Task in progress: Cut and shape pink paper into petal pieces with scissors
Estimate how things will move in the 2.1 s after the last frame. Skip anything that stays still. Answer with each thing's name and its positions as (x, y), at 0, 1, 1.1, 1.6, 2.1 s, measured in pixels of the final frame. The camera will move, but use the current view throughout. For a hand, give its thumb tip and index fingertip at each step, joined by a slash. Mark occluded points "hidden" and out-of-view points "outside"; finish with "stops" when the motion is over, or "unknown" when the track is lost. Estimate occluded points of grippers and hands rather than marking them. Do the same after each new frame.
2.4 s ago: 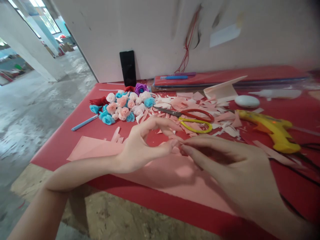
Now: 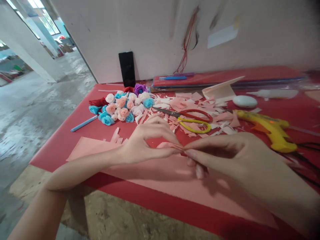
small pink paper petal: (175, 147) (176, 146) (178, 145) (179, 143) (182, 145)
left hand: (181, 150)/(179, 151) (184, 149)/(177, 153) (183, 147)/(178, 153) (180, 142)/(175, 148) (180, 145)/(176, 150)
right hand: (184, 149)/(182, 157) (187, 153)/(180, 155) (189, 150)/(182, 152) (187, 145)/(182, 149) (181, 146)/(183, 157)

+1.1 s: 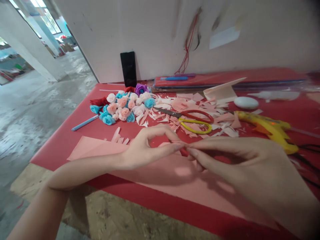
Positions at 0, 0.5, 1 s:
right hand: (191, 150)/(184, 152) (190, 146)/(185, 149) (184, 146)/(185, 157)

